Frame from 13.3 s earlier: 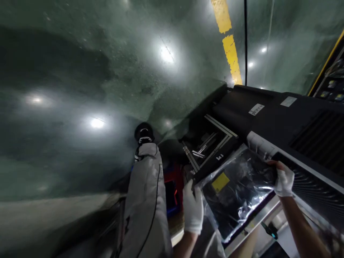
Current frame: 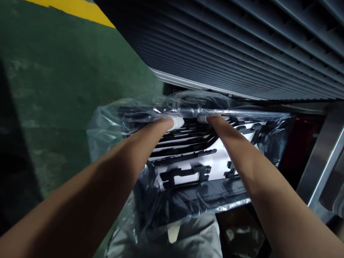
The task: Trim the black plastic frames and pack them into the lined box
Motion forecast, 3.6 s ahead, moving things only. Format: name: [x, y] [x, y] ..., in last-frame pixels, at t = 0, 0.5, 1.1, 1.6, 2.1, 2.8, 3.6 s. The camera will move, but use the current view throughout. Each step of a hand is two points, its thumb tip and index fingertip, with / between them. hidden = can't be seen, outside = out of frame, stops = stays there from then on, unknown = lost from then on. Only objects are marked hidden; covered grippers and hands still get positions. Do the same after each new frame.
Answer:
black plastic frame: [185, 177] [185, 177] [186, 174] [190, 177] [190, 175] [191, 175] [195, 169]

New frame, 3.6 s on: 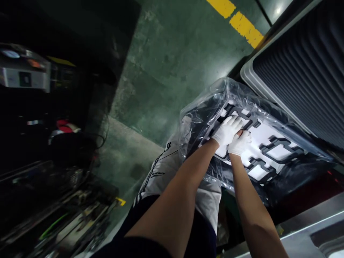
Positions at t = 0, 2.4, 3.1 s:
black plastic frame: [226, 149] [257, 181] [217, 147]
left hand: [237, 133]/[241, 124] [235, 171]/[231, 163] [225, 146]/[229, 138]
right hand: [240, 132]/[237, 133] [234, 144]/[229, 138] [235, 175]/[232, 170]

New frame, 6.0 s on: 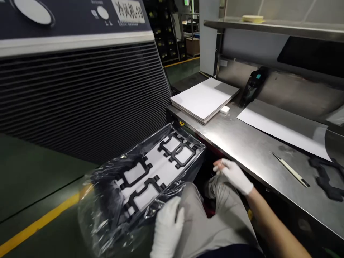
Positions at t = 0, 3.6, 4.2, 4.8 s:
white paper sheet: [205, 97] [153, 195] [156, 179] [153, 173]
left hand: [180, 211]/[182, 201] [110, 175]/[115, 179] [106, 178]/[109, 180] [149, 196]/[145, 187]
right hand: [214, 164]/[213, 169] [171, 164]/[171, 159] unknown

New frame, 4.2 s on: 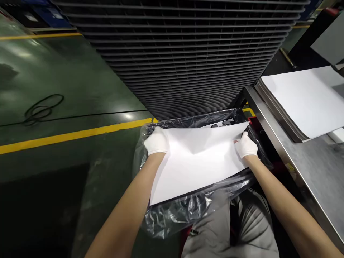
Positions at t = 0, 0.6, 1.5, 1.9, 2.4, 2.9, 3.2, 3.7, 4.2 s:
white paper sheet: [198, 159] [195, 152] [200, 154] [199, 152] [198, 152] [199, 152] [199, 153] [195, 151] [203, 149]
left hand: [160, 131]/[160, 133] [185, 170]/[184, 158] [235, 127]/[232, 121] [248, 156]/[248, 149] [252, 163]/[251, 164] [252, 162]/[252, 161] [251, 161]/[250, 161] [250, 164]/[248, 158] [239, 160]/[242, 153]

